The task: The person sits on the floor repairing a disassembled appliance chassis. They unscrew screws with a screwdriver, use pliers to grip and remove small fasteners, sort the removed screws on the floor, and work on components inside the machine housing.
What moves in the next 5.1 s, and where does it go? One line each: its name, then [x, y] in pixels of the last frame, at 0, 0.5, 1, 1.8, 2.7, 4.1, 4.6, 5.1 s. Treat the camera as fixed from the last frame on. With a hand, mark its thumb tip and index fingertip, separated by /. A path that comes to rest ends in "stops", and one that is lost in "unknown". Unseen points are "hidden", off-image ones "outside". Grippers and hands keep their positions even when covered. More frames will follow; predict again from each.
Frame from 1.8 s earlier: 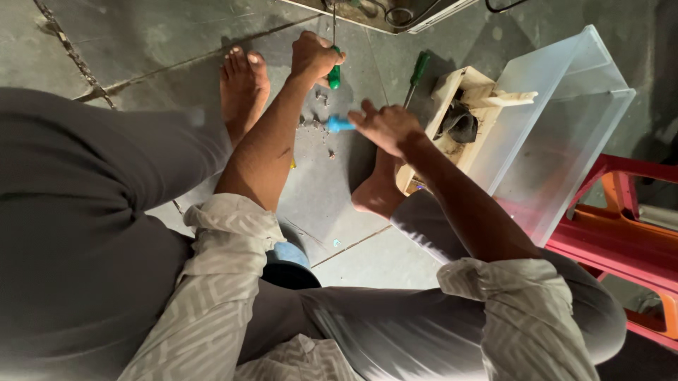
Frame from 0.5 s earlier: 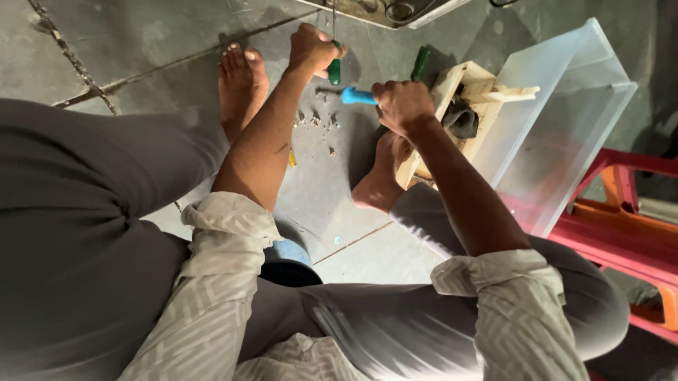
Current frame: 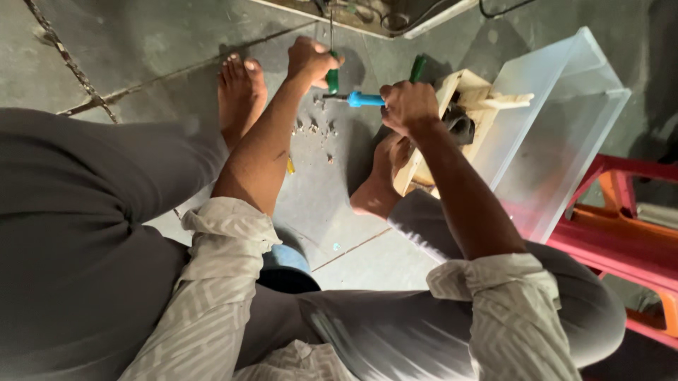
blue-handled pliers: [362, 99] [359, 111] [358, 123] [367, 105] [365, 94] [341, 125] [329, 122] [337, 122]
left hand: [346, 56]/[335, 56] [347, 56]/[332, 55] [346, 56]/[331, 54] [346, 54]/[334, 54] [354, 42]/[338, 43] stops
right hand: [388, 114]/[387, 105] [390, 109]/[385, 102] [386, 117]/[383, 106] [393, 108]/[389, 98] [388, 111]/[390, 104] [315, 111]/[331, 123] [307, 99]/[323, 113] [317, 103]/[332, 113]

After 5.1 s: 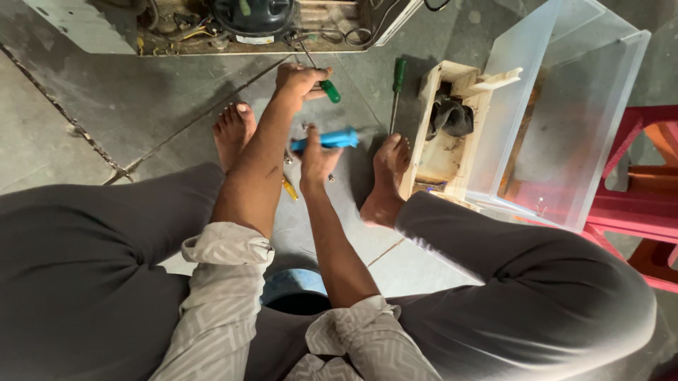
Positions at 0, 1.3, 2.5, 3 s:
green-handled screwdriver: [320, 75] [317, 81] [276, 48] hidden
left hand: [333, 68]/[323, 70] [328, 74]/[325, 74] [274, 52]/[285, 36] [278, 24]/[277, 33]
right hand: [311, 127]/[330, 132] [310, 132]/[330, 136] [315, 132]/[328, 142] [312, 135]/[325, 145]

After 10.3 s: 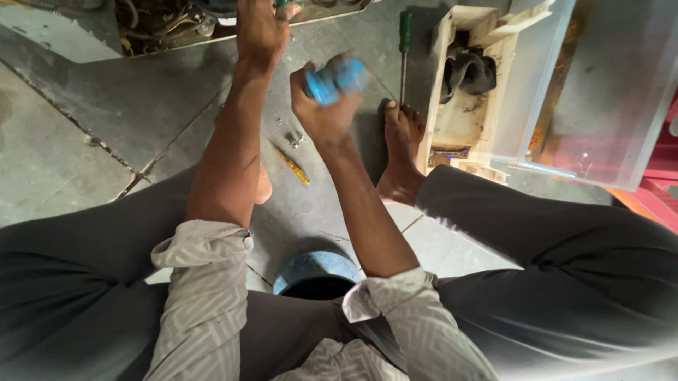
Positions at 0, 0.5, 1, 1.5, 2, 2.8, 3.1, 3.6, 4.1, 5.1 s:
green-handled screwdriver: [282, 3] outside outside [279, 2] [285, 4] outside [230, 15] [291, 115] [267, 100] [264, 106]
blue-handled pliers: [337, 80] [347, 87] [350, 89] [350, 93] [356, 73] [356, 67] [358, 87] [369, 99] [358, 102] [354, 108]
left hand: [291, 6]/outside outside [281, 6]/[276, 1] [281, 6]/[277, 4] [299, 3]/outside outside [263, 5]/[255, 11] [291, 117]/[290, 106] [271, 104]/[258, 84] [274, 105]/[281, 102]
right hand: [301, 73]/[330, 66] [324, 113]/[346, 108] [326, 117]/[345, 113] [327, 118]/[346, 115] [312, 65]/[349, 57] [333, 101]/[355, 91] [334, 114]/[358, 105] [360, 108]/[379, 93] [336, 123]/[332, 111] [274, 108]/[278, 104]

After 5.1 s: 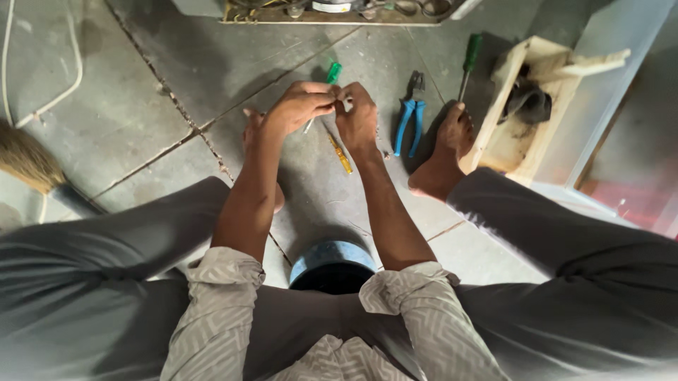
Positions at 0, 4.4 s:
right hand: [336, 96]/[342, 93] [388, 128]/[413, 106]

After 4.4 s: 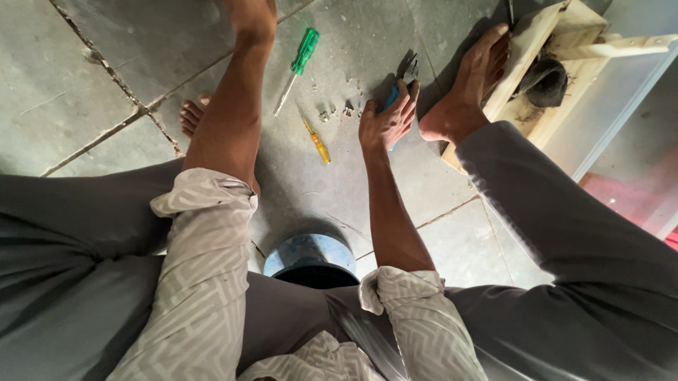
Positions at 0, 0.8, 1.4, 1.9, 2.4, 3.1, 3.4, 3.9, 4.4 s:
green-handled screwdriver: [297, 69] [297, 69] [297, 69] [297, 69] [259, 3] [248, 3] outside outside [252, 5]
right hand: [374, 105]/[403, 81] [373, 104]/[402, 80] [372, 105]/[403, 80] [371, 100]/[403, 76] [364, 98]/[396, 74] [362, 100]/[394, 75] [362, 103]/[393, 77] [362, 105]/[394, 78] [380, 98]/[378, 88]

